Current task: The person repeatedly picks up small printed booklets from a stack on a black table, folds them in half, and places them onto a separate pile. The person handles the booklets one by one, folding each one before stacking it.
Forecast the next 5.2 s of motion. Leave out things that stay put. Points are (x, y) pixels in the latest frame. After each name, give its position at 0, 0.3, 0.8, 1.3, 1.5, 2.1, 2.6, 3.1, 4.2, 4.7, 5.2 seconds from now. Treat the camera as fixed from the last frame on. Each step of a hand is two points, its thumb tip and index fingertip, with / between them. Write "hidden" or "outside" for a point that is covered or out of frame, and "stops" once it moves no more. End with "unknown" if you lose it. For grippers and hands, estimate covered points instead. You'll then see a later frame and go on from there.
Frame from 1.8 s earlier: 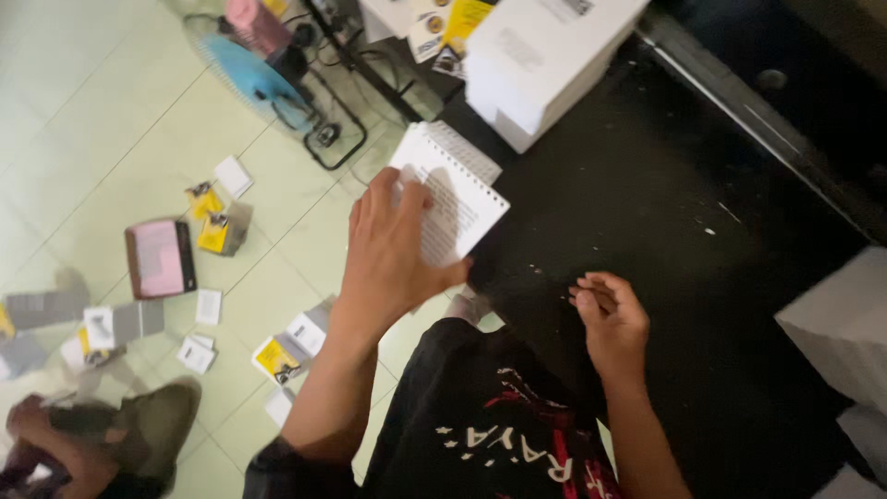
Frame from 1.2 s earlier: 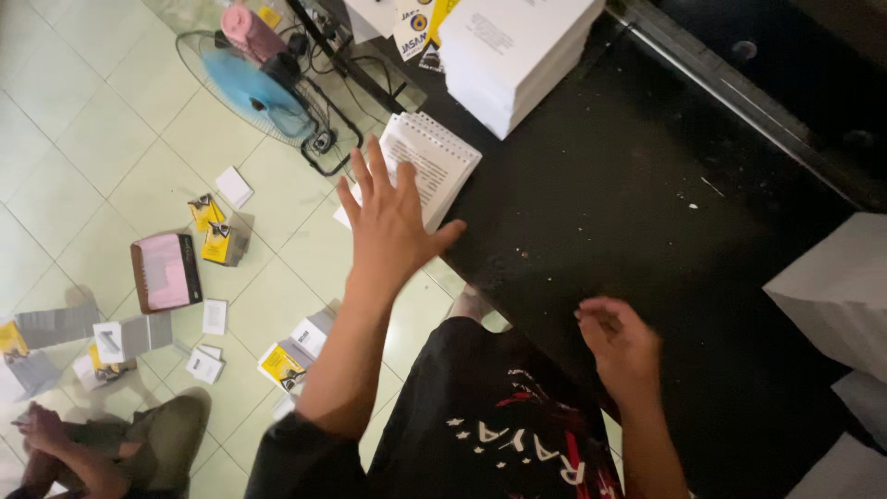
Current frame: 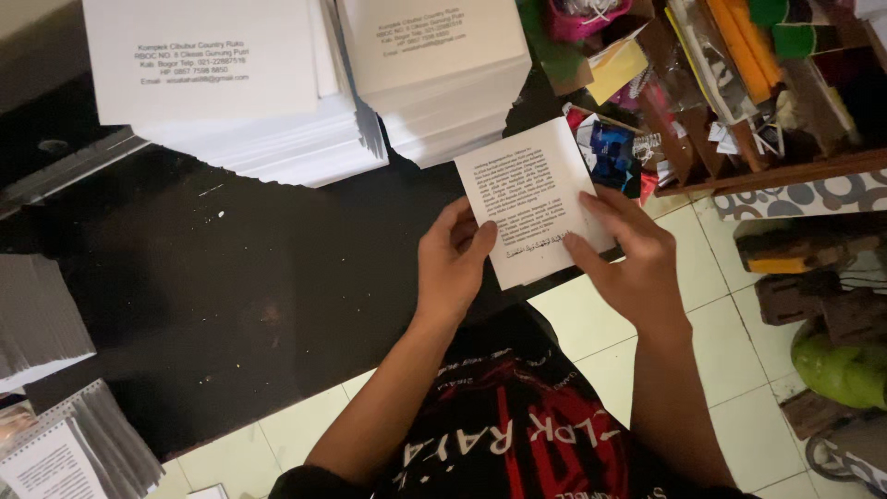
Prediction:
small booklet with text and one Arabic line: (527, 202) (524, 205) (478, 228) (384, 283) (377, 301) (380, 302) (197, 321) (81, 268) (32, 242) (35, 234) (35, 236)
left hand: (496, 231)/(485, 206) (494, 229)/(486, 209) (461, 255)/(455, 233) (389, 304)/(372, 291) (391, 311)/(373, 283) (393, 305)/(372, 305) (261, 335)/(246, 316) (179, 375)/(154, 374) (168, 375)/(160, 363) (173, 371)/(162, 365) (176, 368)/(161, 364)
right hand: (569, 246)/(585, 209) (564, 250)/(592, 200) (596, 246)/(615, 217) (410, 301)/(404, 262) (403, 305)/(399, 301) (399, 297)/(404, 293) (297, 338)/(296, 287) (151, 280)/(160, 240) (102, 264)/(116, 218) (103, 250)/(113, 208) (106, 250)/(111, 208)

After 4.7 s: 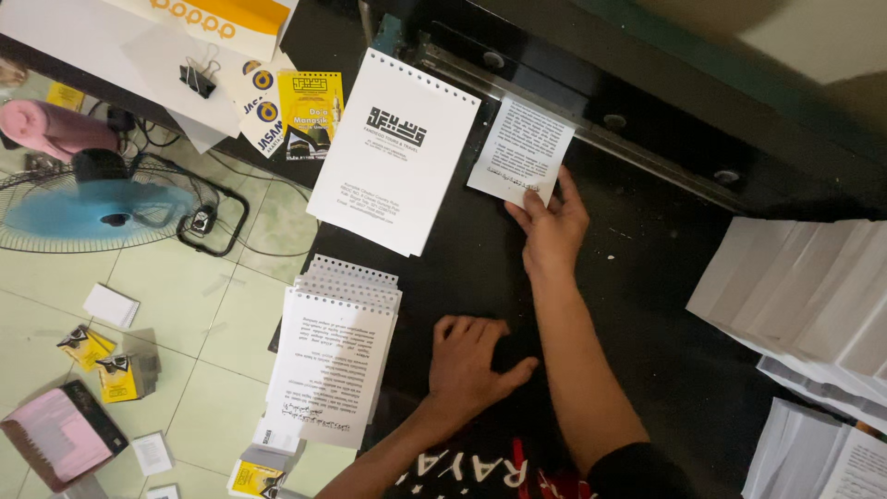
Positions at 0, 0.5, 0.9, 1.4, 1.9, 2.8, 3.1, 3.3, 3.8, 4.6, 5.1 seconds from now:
small booklet with text and one Arabic line: (521, 150) (520, 152) (520, 150) (520, 151) (537, 195) (420, 457) (329, 376) (333, 345) (315, 354) stops
small booklet with paragraph above Arabic text: (859, 469) (859, 469) (859, 469) (859, 469) (859, 469) (859, 469) (859, 469) (859, 469) (859, 469) (807, 469) (785, 460)
left hand: (533, 370)/(506, 343) (533, 368)/(507, 343) (524, 371)/(499, 345) (517, 378)/(493, 352) (521, 385)/(497, 355) outside/(425, 437) (374, 463)/(296, 434) (387, 416)/(311, 386) outside/(656, 473) outside/(845, 475) outside/(810, 469)
right hand: (529, 200)/(560, 174) (530, 201)/(559, 172) (530, 198)/(565, 174) (530, 200)/(562, 179) (549, 256)/(584, 227) (496, 430)/(486, 372) (499, 361)/(488, 353) (493, 372)/(484, 364) outside outside outside

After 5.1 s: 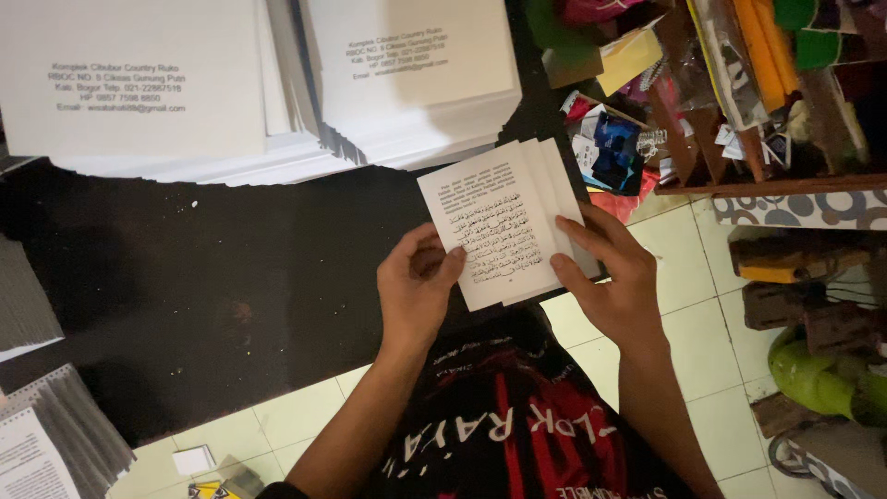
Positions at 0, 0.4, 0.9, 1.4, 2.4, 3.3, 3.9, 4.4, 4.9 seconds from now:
small booklet with paragraph above Arabic text: (488, 226) (432, 269) (338, 320) (348, 319) (71, 230) (34, 197) (36, 198) (62, 267) outside
left hand: (461, 257)/(445, 234) (400, 311)/(386, 286) (326, 338)/(311, 326) (318, 334)/(295, 334) (157, 370)/(124, 357) (149, 363)/(131, 343) (130, 366)/(113, 348) (107, 387)/(98, 369) outside
right hand: (557, 264)/(560, 231) (537, 323)/(548, 310) (342, 339)/(329, 303) (332, 326)/(335, 325) (93, 264)/(108, 220) (49, 229)/(55, 190) (54, 227)/(72, 184) (95, 311)/(95, 253) (6, 476)/outside

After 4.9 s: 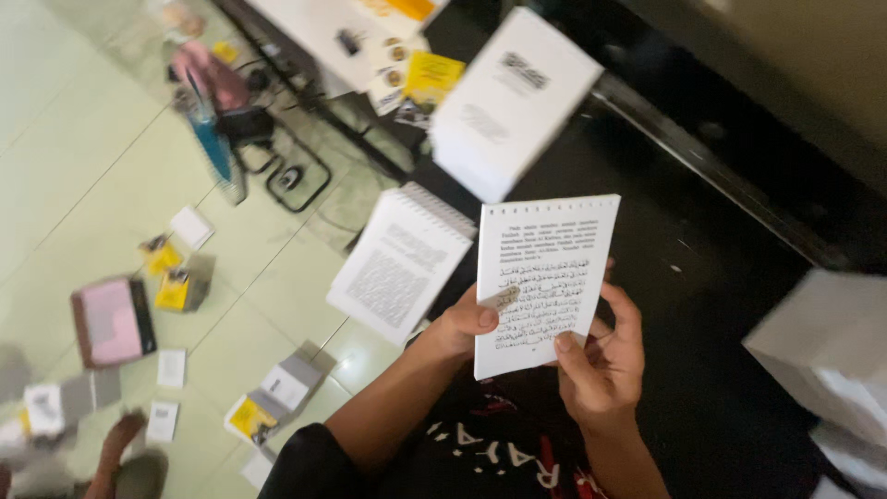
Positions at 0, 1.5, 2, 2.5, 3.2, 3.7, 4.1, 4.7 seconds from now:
small booklet with paragraph above Arabic text: (542, 284) hidden (384, 238) stops
small booklet with full Arabic page: outside outside outside outside (725, 486) (714, 489) (704, 465) (590, 240)
left hand: (501, 330)/(556, 284) outside outside outside outside (753, 497)/(747, 480) (713, 456)/(723, 452) (569, 293)/(546, 264)
right hand: (563, 349)/(602, 295) outside outside outside outside (750, 486)/outside (735, 472)/(742, 479) (610, 297)/(645, 270)

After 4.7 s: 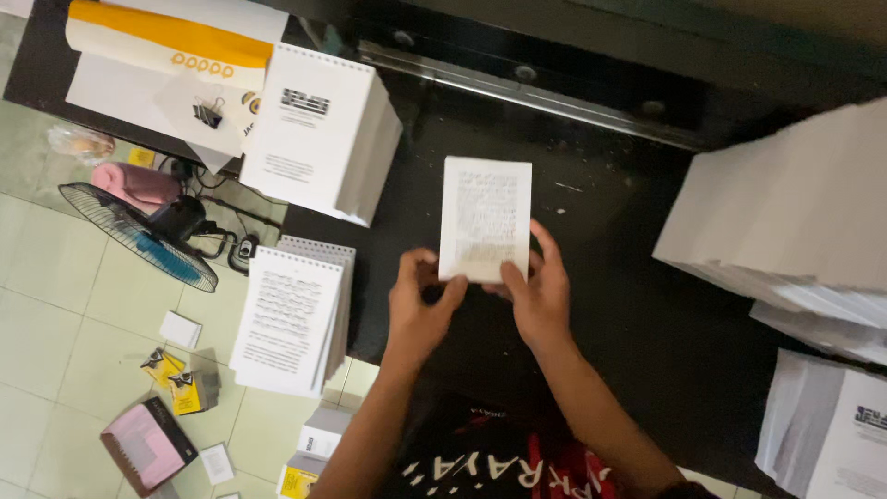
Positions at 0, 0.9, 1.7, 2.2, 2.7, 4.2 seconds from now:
small booklet with full Arabic page: (485, 220) (437, 109) (441, 113) (458, 169) (404, 305) hidden
left hand: (465, 288)/(436, 269) (439, 325)/(418, 291) (443, 332)/(425, 299) (443, 333)/(423, 298) (311, 359)/(392, 281) (544, 417)/(541, 362)
right hand: (506, 274)/(533, 233) (453, 156)/(484, 132) (456, 159)/(485, 136) (475, 227)/(514, 189) (463, 361)/(498, 291) outside

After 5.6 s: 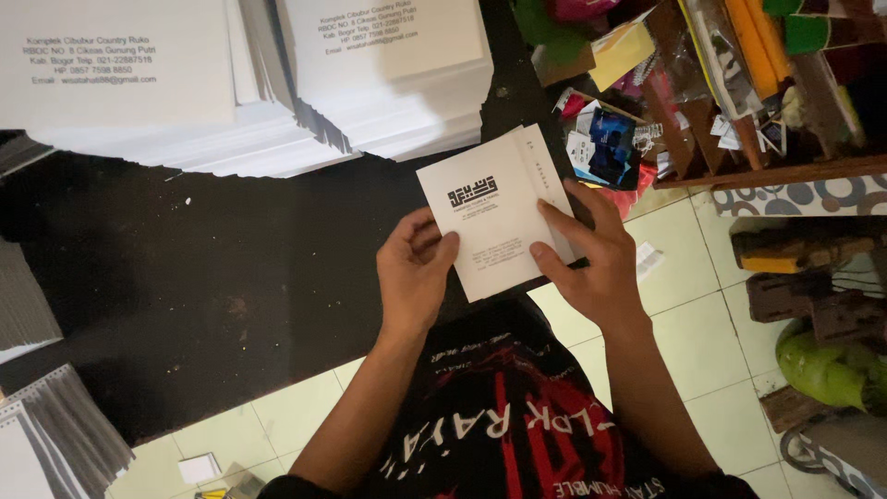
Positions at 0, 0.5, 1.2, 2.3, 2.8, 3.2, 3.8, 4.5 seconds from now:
small booklet with black logo cover: (488, 219) (388, 253) (466, 246) (353, 285) (356, 292) (366, 308) (369, 275) (363, 265)
left hand: (459, 244)/(444, 216) (363, 292)/(345, 264) (455, 248)/(451, 230) (344, 302)/(325, 294) (358, 300)/(336, 296) (386, 338)/(381, 295) (384, 312)/(380, 275) (345, 288)/(330, 283)
right hand: (539, 252)/(545, 214) (656, 225)/(634, 220) (540, 251)/(537, 228) (361, 288)/(361, 282) (366, 290)/(367, 281) (402, 342)/(380, 325) (415, 328)/(402, 285) (396, 280)/(398, 266)

